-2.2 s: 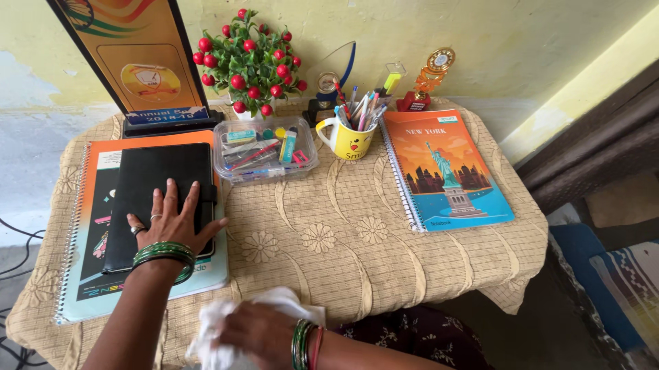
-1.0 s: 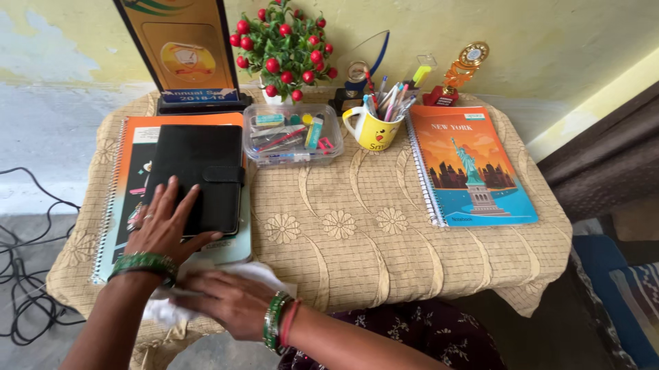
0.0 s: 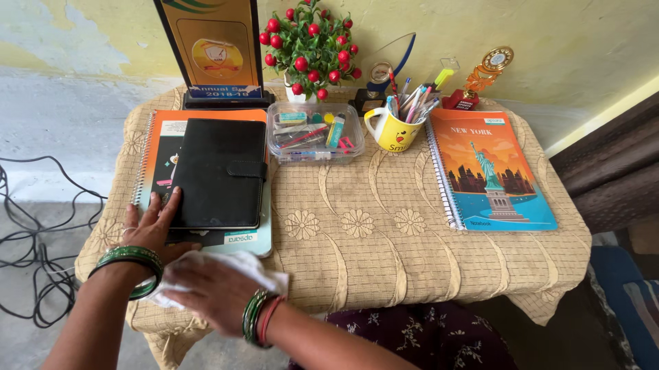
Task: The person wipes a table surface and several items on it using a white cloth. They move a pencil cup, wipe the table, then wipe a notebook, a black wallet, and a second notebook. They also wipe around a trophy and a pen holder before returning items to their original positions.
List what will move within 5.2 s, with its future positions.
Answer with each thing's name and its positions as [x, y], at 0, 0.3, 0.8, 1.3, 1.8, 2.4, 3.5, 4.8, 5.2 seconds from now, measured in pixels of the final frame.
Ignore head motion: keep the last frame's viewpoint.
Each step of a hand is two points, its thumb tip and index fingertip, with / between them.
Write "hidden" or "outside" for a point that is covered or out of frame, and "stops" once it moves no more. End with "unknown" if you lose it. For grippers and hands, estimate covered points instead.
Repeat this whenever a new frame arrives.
white cloth: [221, 277] [179, 309] [173, 322] [185, 328] [225, 317] [265, 309] [352, 211] [362, 217] [315, 280]
left hand: [200, 247]/[180, 191] [201, 245]/[179, 188] [201, 248]/[177, 189] [203, 249]/[178, 192] [204, 250]/[180, 193] [239, 244]/[230, 188] [272, 240]/[269, 187] [295, 253]/[296, 192] [294, 253]/[297, 192]
right hand: [202, 306]/[162, 295] [209, 311]/[148, 329] [208, 326]/[147, 340] [220, 332]/[161, 348] [249, 334]/[207, 341] [267, 329]/[253, 338] [337, 233]/[349, 202] [338, 199]/[354, 196] [322, 299]/[301, 297]

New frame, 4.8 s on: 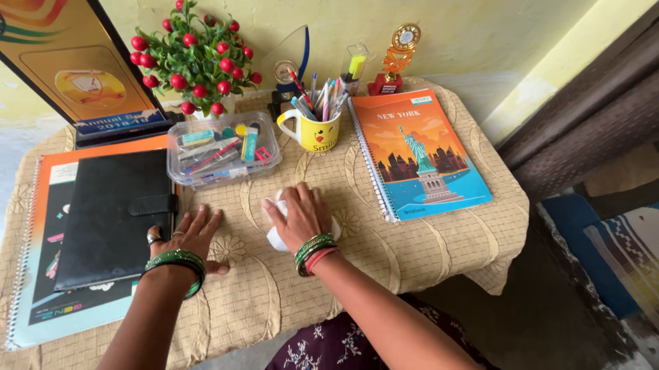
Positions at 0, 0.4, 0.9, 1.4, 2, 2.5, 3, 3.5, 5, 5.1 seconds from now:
white cloth: [293, 224] [242, 307] [240, 338] [265, 260] [319, 242] [350, 221] [328, 231] [400, 216] [427, 187] [461, 182]
left hand: [226, 277]/[219, 211] [226, 277]/[221, 211] [227, 277]/[220, 214] [227, 278]/[221, 212] [275, 269]/[272, 209] [276, 268]/[274, 208] [276, 267]/[275, 208] [272, 269]/[273, 209] [377, 216]/[353, 192] [375, 216]/[352, 191]
right hand: [260, 212]/[283, 203] [253, 326]/[227, 330] [237, 316]/[217, 302] [276, 270]/[252, 261] [323, 257]/[307, 249] [330, 232]/[335, 213] [346, 239]/[334, 233] [408, 224]/[401, 215] [431, 209]/[420, 188] [464, 199]/[458, 182]

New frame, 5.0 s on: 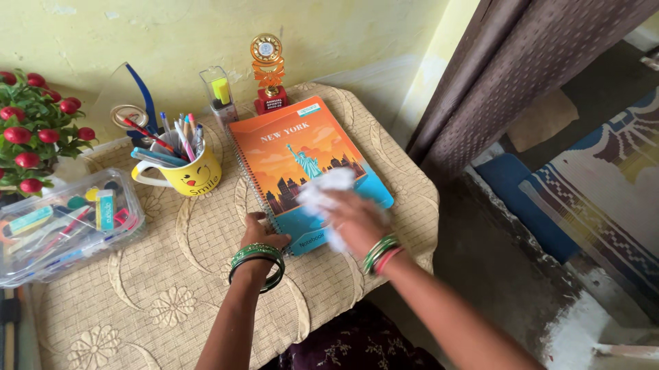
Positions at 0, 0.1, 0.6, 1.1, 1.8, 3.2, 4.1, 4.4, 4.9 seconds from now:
white cloth: [329, 197] [369, 179] [334, 178] [311, 184] [315, 174] [303, 130] [343, 182] [337, 206] [343, 197]
orange New York spiral notebook: [307, 173] [307, 173] [308, 175] [314, 183] [303, 187] [304, 180] [302, 185] [302, 188] [306, 196]
left hand: [289, 238]/[261, 217] [288, 238]/[261, 215] [293, 243]/[269, 216] [286, 252]/[265, 213] [281, 242]/[248, 207] [272, 217]/[245, 187] [261, 211]/[236, 198] [265, 214]/[237, 206] [268, 220]/[248, 206]
right hand: [339, 220]/[322, 200] [374, 197]/[367, 180] [337, 202]/[327, 183] [320, 208]/[305, 190] [302, 190]/[295, 161] [287, 145]/[286, 123] [324, 200]/[325, 167] [337, 229]/[327, 200] [332, 216]/[327, 189]

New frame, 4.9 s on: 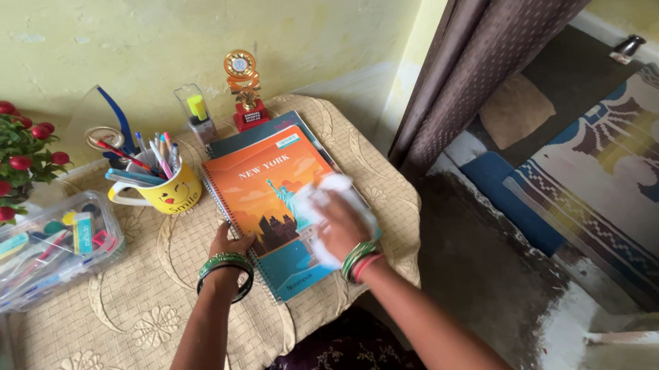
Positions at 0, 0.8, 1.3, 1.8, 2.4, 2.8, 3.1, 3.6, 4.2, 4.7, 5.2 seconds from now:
white cloth: [327, 206] [360, 193] [350, 197] [342, 177] [343, 208] [318, 202] [344, 182] [347, 173] [298, 143] [291, 145] [308, 137]
orange New York spiral notebook: [288, 208] [300, 212] [291, 234] [300, 196] [301, 249] [271, 279] [218, 300] [209, 300] [191, 233] stops
dark teal spiral notebook: [254, 135] [254, 135] [254, 135] [278, 121] [264, 166] [242, 194] [184, 214] [183, 221] [167, 228] stops
left hand: [253, 233]/[233, 219] [268, 237]/[256, 218] [234, 256]/[220, 233] [250, 206]/[229, 187] [248, 247]/[224, 251] [205, 287]/[201, 292] [142, 321]/[137, 324] [262, 239]/[242, 199] [269, 227]/[246, 192] [246, 184]/[242, 175] [261, 121]/[232, 97]
right hand: [318, 225]/[311, 199] [365, 193]/[363, 173] [353, 193]/[354, 178] [344, 173]/[346, 157] [343, 206]/[342, 189] [319, 214]/[314, 185] [341, 195]/[333, 173] [348, 186]/[344, 158] [308, 162]/[299, 146] [296, 163]/[282, 144] [307, 157]/[299, 139]

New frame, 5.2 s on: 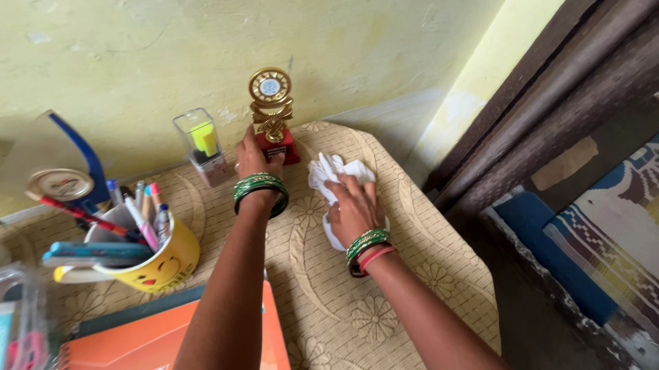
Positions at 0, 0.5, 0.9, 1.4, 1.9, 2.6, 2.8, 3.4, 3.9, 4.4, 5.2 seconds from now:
white cloth: [340, 183] [300, 133] [356, 126] [356, 127] [368, 137] [298, 154] [307, 145] [355, 155] [357, 158] [339, 175] [286, 197]
gold trophy with red base: [272, 117] [254, 139] [247, 162] [250, 159] [250, 165] [251, 163] [249, 164] [300, 120] stops
clear holder with yellow highlighter: [204, 147] [204, 147] [204, 147] [204, 147] [204, 147] [204, 147] [204, 147] [204, 147] [204, 147] [204, 147] [219, 139]
left hand: [281, 157]/[247, 126] [269, 180]/[241, 161] [258, 198]/[236, 178] [257, 203]/[238, 175] [258, 207]/[239, 180] [257, 206]/[239, 178] [256, 206]/[237, 179] [299, 165]/[287, 138] [251, 170]/[230, 161] [228, 168]/[164, 165] [237, 168]/[189, 155]
right hand: [337, 208]/[329, 185] [304, 160]/[290, 140] [346, 136]/[344, 122] [348, 142]/[344, 120] [358, 153]/[353, 126] [299, 161]/[287, 147] [322, 170]/[303, 145] [359, 176]/[360, 147] [360, 178]/[359, 149] [345, 192]/[342, 163] [243, 192]/[231, 195]

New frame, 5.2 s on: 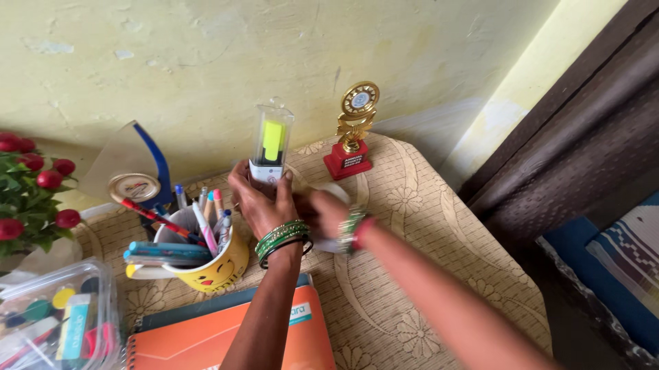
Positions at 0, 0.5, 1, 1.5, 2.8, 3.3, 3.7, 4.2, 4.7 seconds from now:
white cloth: [329, 206] [304, 172] [316, 194] [350, 198] [331, 205] [346, 193] [346, 193] [306, 199] [394, 193]
gold trophy with red base: [353, 132] [353, 132] [353, 132] [353, 132] [353, 132] [353, 132] [322, 134] [313, 137] [313, 137]
clear holder with yellow highlighter: [271, 147] [260, 143] [258, 149] [259, 166] [263, 148] [264, 147] [262, 151] stops
left hand: [286, 175]/[243, 161] [281, 177]/[241, 162] [281, 176]/[240, 164] [279, 184]/[245, 172] [270, 185]/[259, 165] [278, 184]/[261, 169] [267, 188]/[259, 172] [266, 191]/[249, 170] [281, 219]/[267, 200]
right hand: [288, 198]/[276, 200] [275, 199]/[276, 191] [300, 207]/[279, 186] [365, 219]/[349, 191] [344, 239]/[313, 221] [344, 165]/[393, 127] [312, 173]/[337, 139] [303, 188]/[327, 169] [405, 208]/[399, 169]

